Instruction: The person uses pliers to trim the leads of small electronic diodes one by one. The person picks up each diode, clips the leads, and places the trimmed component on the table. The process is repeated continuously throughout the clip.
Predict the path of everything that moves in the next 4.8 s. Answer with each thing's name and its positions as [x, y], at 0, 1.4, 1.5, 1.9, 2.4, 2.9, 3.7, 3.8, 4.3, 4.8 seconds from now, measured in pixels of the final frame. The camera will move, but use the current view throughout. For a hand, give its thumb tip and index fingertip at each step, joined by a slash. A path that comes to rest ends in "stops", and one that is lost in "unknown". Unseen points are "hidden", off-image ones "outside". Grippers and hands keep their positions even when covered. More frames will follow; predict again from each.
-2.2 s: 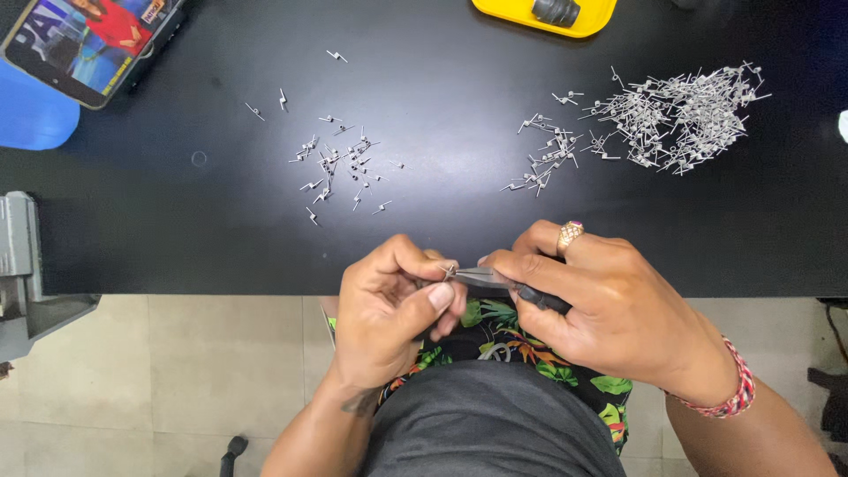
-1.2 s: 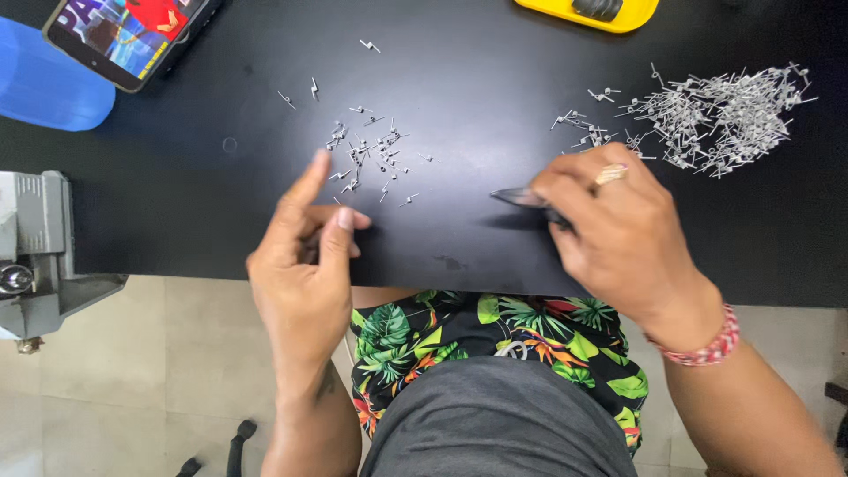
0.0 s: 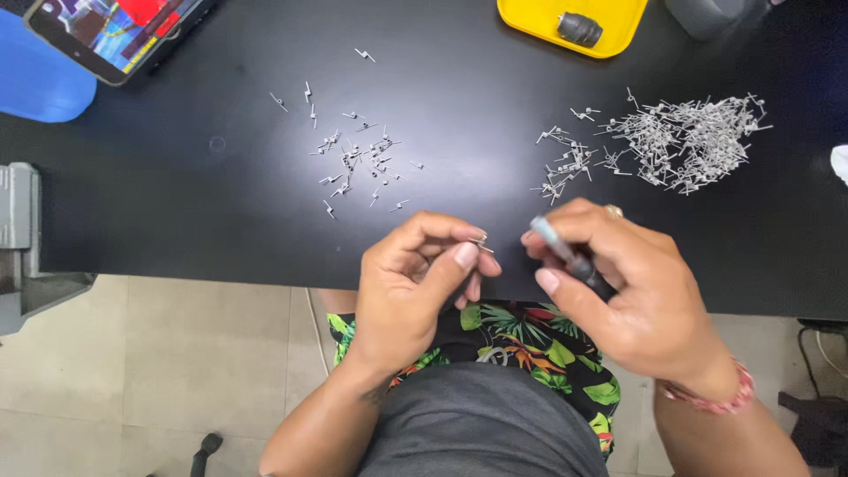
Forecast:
black-handled pliers: [567, 254] [531, 263] [534, 263] [534, 269] [542, 283] [542, 279] [538, 290] [537, 294] [553, 288] [532, 308]
small coiled wire component: [481, 245] [476, 245] [476, 246] [477, 243] [484, 264] [480, 260] [481, 271] [483, 274] [474, 271] [478, 302]
left hand: [471, 249]/[477, 242] [467, 255]/[467, 246] [480, 267]/[492, 234] [473, 258]/[463, 232] [476, 283]/[469, 279] [478, 278]/[470, 269] [478, 287]/[468, 285] [479, 290]/[461, 292] [471, 279]/[466, 241] [471, 303]/[471, 298]
right hand: [540, 272]/[535, 243] [538, 268]/[511, 246] [541, 271]/[519, 250] [543, 283]/[517, 254] [537, 294]/[514, 268] [534, 286]/[512, 261] [534, 298]/[510, 272] [538, 300]/[513, 274] [561, 293]/[530, 262] [537, 304]/[516, 283]

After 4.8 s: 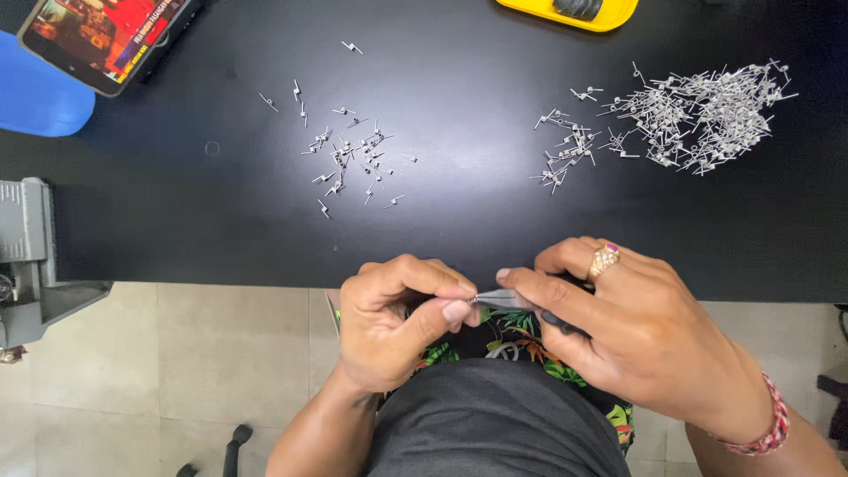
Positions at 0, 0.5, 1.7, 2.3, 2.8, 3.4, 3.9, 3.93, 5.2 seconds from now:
black-handled pliers: [530, 303] [545, 317] [579, 219] [567, 212] [588, 240] [546, 259] [543, 277] stops
black chuck with metal pin: hidden hidden [354, 270] [455, 271] [469, 279] [462, 284] [458, 288] [459, 290] hidden
small coiled wire component: [473, 299] [424, 343] hidden hidden hidden hidden hidden hidden hidden
small coiled wire component: hidden hidden hidden hidden [528, 259] [492, 236] [491, 252] [491, 254] [486, 274]
left hand: [465, 301]/[465, 295] [415, 343]/[396, 324] [390, 241]/[387, 194] [485, 259]/[498, 231] [518, 266]/[520, 263] [477, 245]/[483, 239] [478, 245]/[483, 254] [478, 246]/[482, 255] [478, 282]/[476, 273]
right hand: [535, 299]/[512, 278] [544, 311]/[519, 288] [586, 218]/[572, 205] [581, 206]/[559, 202] [533, 261]/[564, 249] [549, 263]/[529, 234] [544, 283]/[517, 257] [545, 285]/[517, 258] [544, 283]/[522, 250]

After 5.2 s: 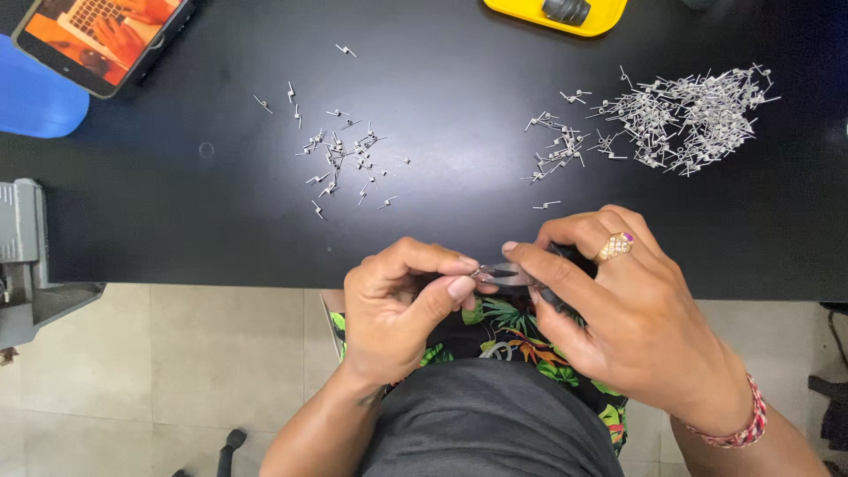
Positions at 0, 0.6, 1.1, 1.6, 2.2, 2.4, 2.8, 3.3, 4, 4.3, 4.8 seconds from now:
black-handled pliers: [530, 278] [542, 331] [593, 228] [574, 219] [566, 238] [574, 237] [532, 256] [534, 261] [526, 280] [529, 278] [534, 278]
black chuck with metal pin: hidden hidden [285, 234] [440, 267] [454, 277] [452, 278] [448, 281] [434, 263] [409, 273] [431, 292] [451, 299]
small coiled wire component: [477, 273] [437, 355] hidden hidden hidden hidden hidden hidden hidden hidden hidden
small coiled wire component: [546, 204] [546, 204] [546, 204] [530, 227] [510, 255] [495, 246] [474, 231] [477, 231] [466, 254] [468, 254] [472, 258]
left hand: [469, 281]/[467, 272] [432, 347]/[426, 324] [310, 190]/[302, 186] [477, 255]/[484, 234] [498, 263]/[495, 251] [484, 250]/[489, 244] [462, 240]/[462, 237] [476, 246]/[478, 222] [456, 255]/[452, 252] [468, 273]/[461, 260] [461, 264]/[464, 258]
right hand: [534, 282]/[512, 249] [538, 333]/[520, 299] [590, 224]/[576, 214] [533, 219]/[547, 213] [517, 254]/[537, 243] [534, 250]/[539, 232] [538, 265]/[509, 231] [539, 271]/[511, 242] [532, 288]/[499, 258] [532, 287]/[501, 257] [544, 284]/[511, 253]

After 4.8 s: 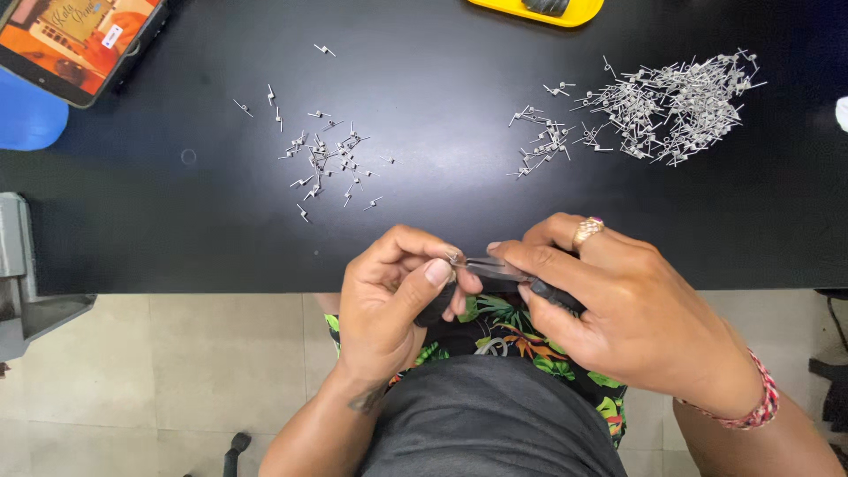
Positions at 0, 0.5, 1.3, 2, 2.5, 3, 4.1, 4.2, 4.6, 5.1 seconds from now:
black-handled pliers: [519, 278] [515, 282] [498, 364] [571, 202] [548, 205] [542, 223] [511, 250] [508, 251] [510, 258] [506, 281]
black chuck with metal pin: [436, 302] [407, 292] [315, 271] [244, 255] [370, 273] [413, 272] [423, 284] [424, 284] [407, 271] [418, 301]
small coiled wire component: [457, 260] [462, 276] [442, 379] hidden hidden hidden hidden hidden hidden hidden
small coiled wire component: hidden hidden hidden hidden [502, 209] [492, 230] [449, 234] [451, 236] [450, 233] [446, 264]
left hand: [445, 267]/[449, 260] [452, 279]/[452, 273] [424, 373]/[432, 370] [256, 210]/[251, 202] [381, 251]/[386, 242] [449, 259]/[453, 232] [437, 243]/[441, 237] [438, 245]/[442, 239] [446, 246]/[444, 223] [432, 256]/[436, 265]
right hand: [529, 283]/[496, 253] [520, 286]/[494, 254] [517, 339]/[483, 324] [571, 202]/[560, 189] [554, 202]/[530, 191] [501, 226]/[523, 217] [514, 252]/[488, 229] [511, 255]/[485, 229] [513, 270]/[488, 239] [513, 289]/[481, 265]

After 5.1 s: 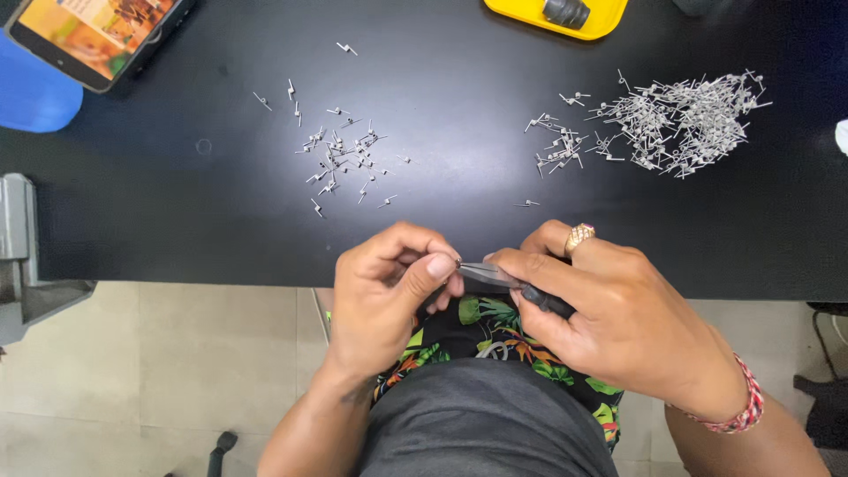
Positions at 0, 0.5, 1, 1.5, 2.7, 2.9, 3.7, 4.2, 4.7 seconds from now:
black-handled pliers: [517, 284] [522, 289] [528, 276] [517, 299] [561, 242] [564, 243] [516, 251] [512, 258] [512, 274]
black chuck with metal pin: [429, 299] hidden hidden hidden [459, 282] [462, 280] [429, 288] [432, 287] [405, 276]
small coiled wire component: [458, 264] [462, 273] [458, 267] [461, 298] hidden hidden hidden hidden hidden
small coiled wire component: [527, 203] [527, 203] [527, 203] [527, 203] [508, 259] [509, 260] [452, 234] [456, 238] [452, 250]
left hand: [446, 255]/[449, 265] [461, 290]/[441, 289] [453, 275]/[451, 266] [451, 298]/[449, 294] [494, 276]/[486, 241] [496, 274]/[489, 243] [438, 243]/[442, 238] [441, 246]/[445, 241] [451, 266]/[439, 249]
right hand: [523, 291]/[492, 267] [528, 290]/[498, 275] [532, 280]/[509, 252] [521, 298]/[496, 274] [516, 260]/[533, 248] [520, 261]/[536, 250] [526, 252]/[496, 226] [514, 253]/[488, 229] [519, 278]/[483, 251]

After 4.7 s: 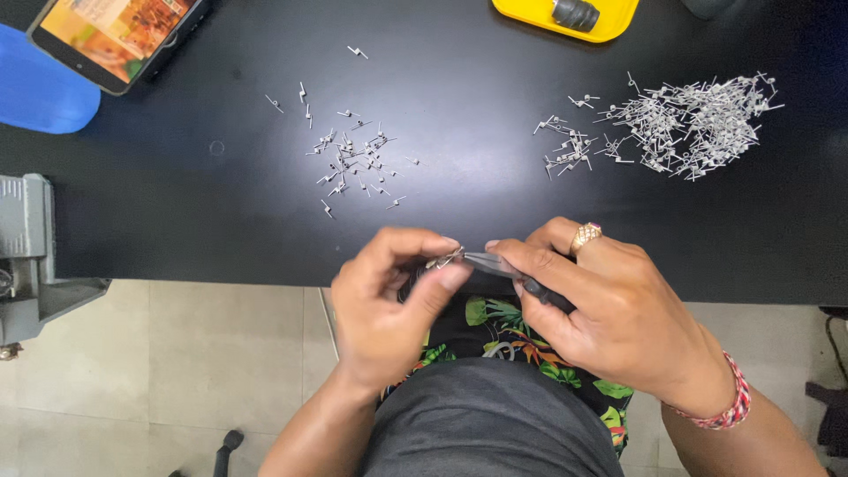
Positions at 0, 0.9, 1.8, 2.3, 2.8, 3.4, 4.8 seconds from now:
black-handled pliers: [519, 276] [537, 271] [629, 199] [537, 210] [607, 241] [632, 251] [550, 268]
black chuck with metal pin: [413, 277] hidden [299, 257] [346, 238] [454, 260] [495, 287] [449, 269]
small coiled wire component: hidden hidden hidden hidden hidden [562, 265] [491, 238]
left hand: [459, 268]/[447, 250] [456, 268]/[452, 259] [342, 234]/[316, 220] [345, 198]/[345, 185] [467, 263]/[470, 230] [538, 276]/[546, 268] [487, 252]/[484, 226]
right hand: [527, 280]/[491, 252] [542, 273]/[509, 243] [622, 212]/[627, 184] [565, 232]/[552, 210] [610, 236]/[590, 229] [575, 260]/[604, 251] [560, 280]/[535, 244]

